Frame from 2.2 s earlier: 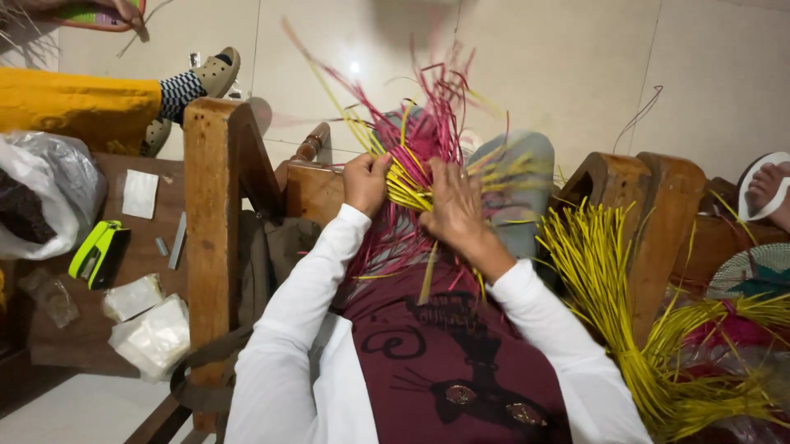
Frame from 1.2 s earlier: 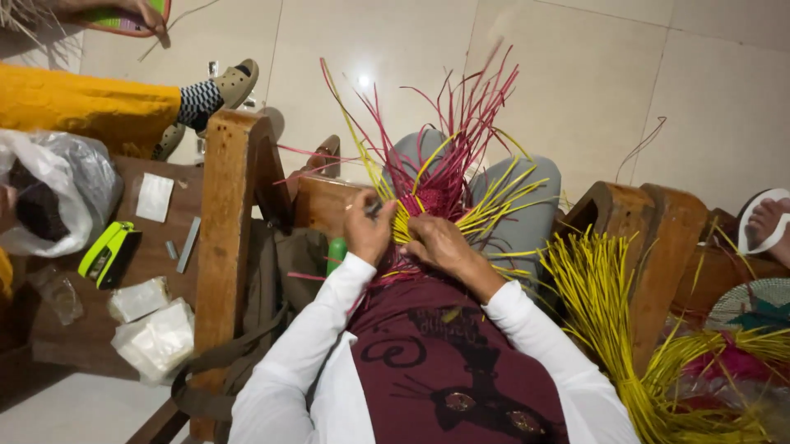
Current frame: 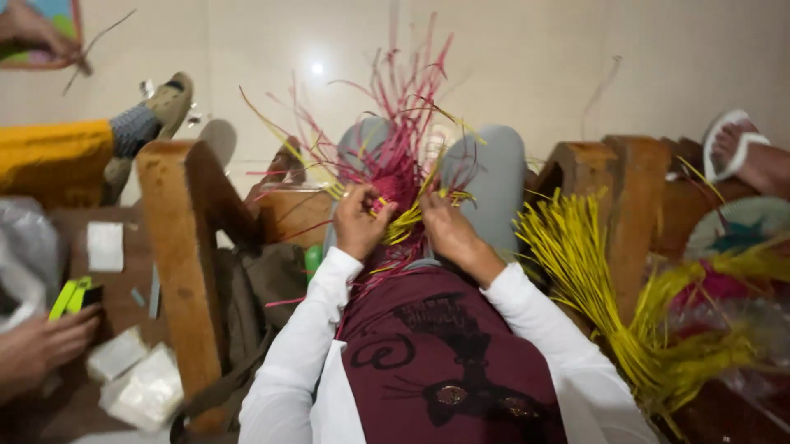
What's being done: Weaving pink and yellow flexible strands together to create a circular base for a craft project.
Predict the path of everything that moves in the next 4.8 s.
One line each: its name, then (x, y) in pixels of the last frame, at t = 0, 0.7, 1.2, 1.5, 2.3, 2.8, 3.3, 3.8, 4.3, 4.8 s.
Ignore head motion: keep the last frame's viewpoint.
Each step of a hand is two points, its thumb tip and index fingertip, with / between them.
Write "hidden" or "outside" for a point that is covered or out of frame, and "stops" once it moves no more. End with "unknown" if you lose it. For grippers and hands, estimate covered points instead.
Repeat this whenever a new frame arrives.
pink and yellow woven straw piece: (395, 203) (386, 192) (385, 196) (385, 196) (401, 198) (403, 188) (394, 193) stops
tied bundle of yellow strands: (590, 286) (590, 275) (580, 263) (571, 260) (620, 286) (600, 297) (606, 265) stops
single yellow strand: hidden hidden hidden hidden hidden hidden (685, 151) (435, 164) (466, 184) (317, 186)
left hand: (394, 205)/(377, 196) (400, 211)/(383, 199) (398, 210)/(381, 199) (397, 211)/(380, 198) (400, 208)/(382, 201) (394, 204)/(376, 196) (411, 204)/(399, 196) (430, 179)/(432, 159) (442, 210)/(449, 212) (54, 325)/(42, 326)
right hand: (431, 222)/(420, 202) (610, 224)/(614, 215) (568, 243)/(557, 237) (555, 229)/(545, 223) (620, 251)/(626, 259) (622, 232)/(624, 226) (674, 123)/(681, 130) (446, 175)/(432, 176) (503, 163)/(496, 158) (638, 101)/(626, 91)

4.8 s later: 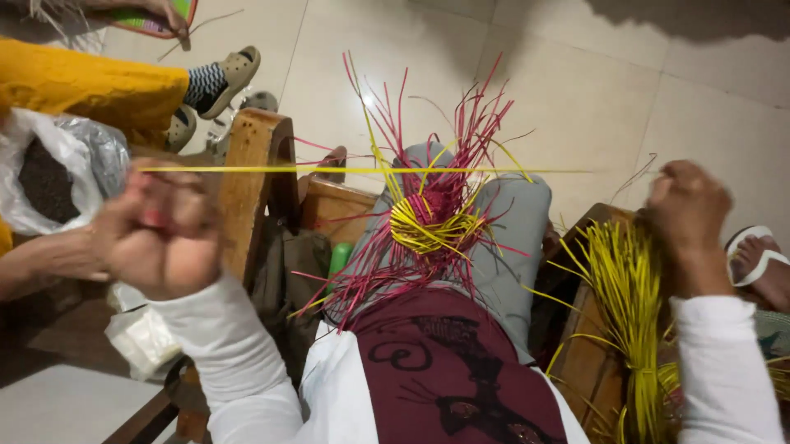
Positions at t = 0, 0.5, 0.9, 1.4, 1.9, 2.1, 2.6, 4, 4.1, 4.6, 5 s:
single yellow strand: (383, 170) (470, 186) (545, 207) (464, 190) (527, 164) (564, 135) (509, 183) (448, 155) (494, 154) (443, 184) (437, 186)
left hand: (154, 207)/(143, 206) (457, 230)/(464, 231) (455, 248)/(463, 250) (364, 245)/(371, 244) (460, 213)/(465, 207) (468, 216)/(472, 213) (437, 247)/(444, 244) (405, 173)/(414, 176) (386, 161)/(391, 170) (400, 188)/(375, 173) (415, 191)/(411, 184)
right hand: (677, 178)/(667, 168) (467, 222)/(456, 218) (477, 243)/(462, 229) (651, 120)/(633, 117) (530, 154)/(531, 150) (507, 165)/(507, 161) (583, 122)/(585, 121) (492, 159)/(490, 156) (513, 149)/(511, 146) (424, 208)/(424, 200) (426, 207)/(422, 201)

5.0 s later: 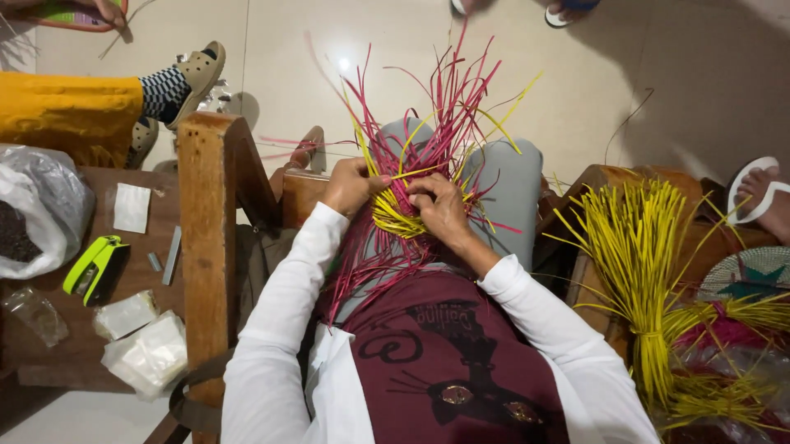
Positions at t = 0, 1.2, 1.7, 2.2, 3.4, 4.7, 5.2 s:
left hand: (397, 181)/(392, 172) (395, 174)/(381, 186) (400, 175)/(387, 178) (397, 181)/(382, 185) (400, 184)/(388, 189) (402, 178)/(388, 180) (399, 176)/(393, 179)
right hand: (411, 197)/(406, 191) (405, 191)/(399, 180) (406, 198)/(403, 191) (411, 144)/(402, 146) (410, 173)/(405, 171) (398, 184)/(395, 182) (425, 171)/(421, 174)

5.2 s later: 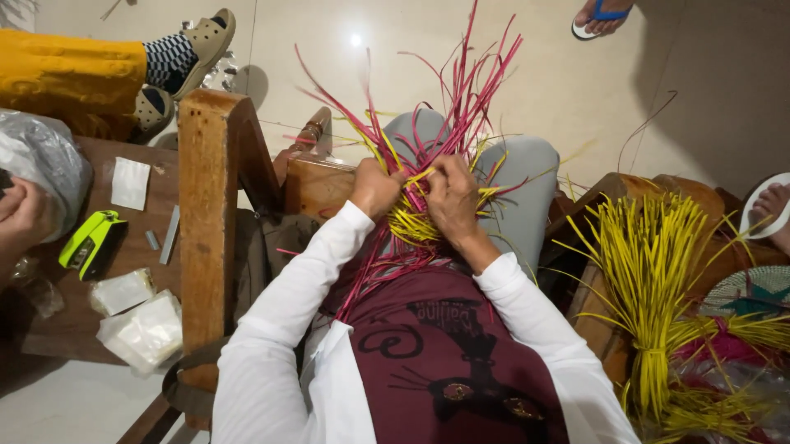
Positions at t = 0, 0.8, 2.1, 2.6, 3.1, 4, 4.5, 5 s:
left hand: (409, 169)/(402, 172) (409, 174)/(401, 179) (385, 163)/(393, 145) (378, 181)/(386, 169) (403, 169)/(379, 173) (407, 178)/(405, 175) stops
right hand: (436, 168)/(432, 171) (447, 165)/(450, 159) (407, 188)/(407, 184) (408, 188)/(407, 185) (410, 189)/(410, 186) (411, 185)/(411, 183) (403, 185)/(403, 179) (404, 181)/(405, 174)

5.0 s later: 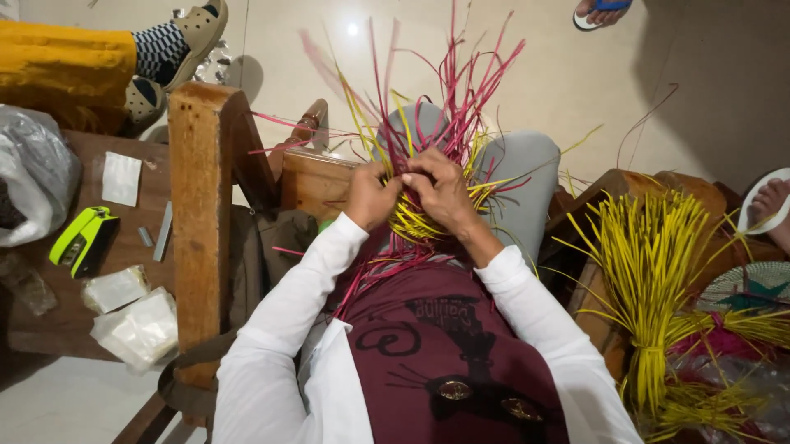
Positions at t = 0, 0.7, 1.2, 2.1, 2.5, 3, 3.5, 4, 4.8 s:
left hand: (403, 175)/(403, 172) (406, 168)/(406, 173) (406, 167)/(408, 171) (407, 177)/(400, 183) (399, 176)/(397, 182) (405, 171)/(401, 179) (401, 180)/(396, 185) (413, 169)/(409, 166) (376, 176)/(340, 151)
right hand: (402, 177)/(403, 170) (416, 196)/(416, 194) (426, 201)/(421, 205) (409, 167)/(408, 172) (416, 183)/(421, 173) (425, 208)/(423, 205) (416, 187)/(416, 189) (405, 211)/(416, 190) (418, 207)/(417, 191)

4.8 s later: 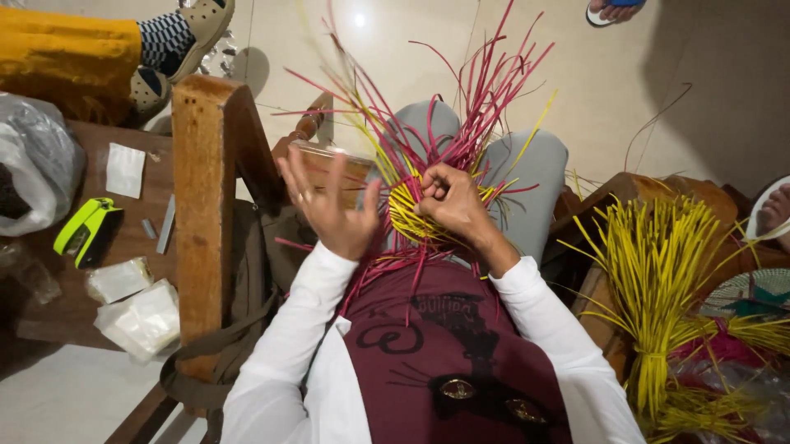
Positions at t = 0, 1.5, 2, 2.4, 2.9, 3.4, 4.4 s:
left hand: (381, 176)/(345, 150) (409, 172)/(407, 186) (417, 174)/(415, 182) (412, 170)/(417, 175) (415, 174)/(412, 182) (418, 165)/(422, 170) (399, 100)/(392, 103)
right hand: (422, 207)/(422, 191) (421, 159)/(414, 157) (424, 168)/(413, 164) (429, 174)/(413, 171) (423, 165)/(421, 162) (420, 203)/(428, 183) (413, 225)/(425, 196)

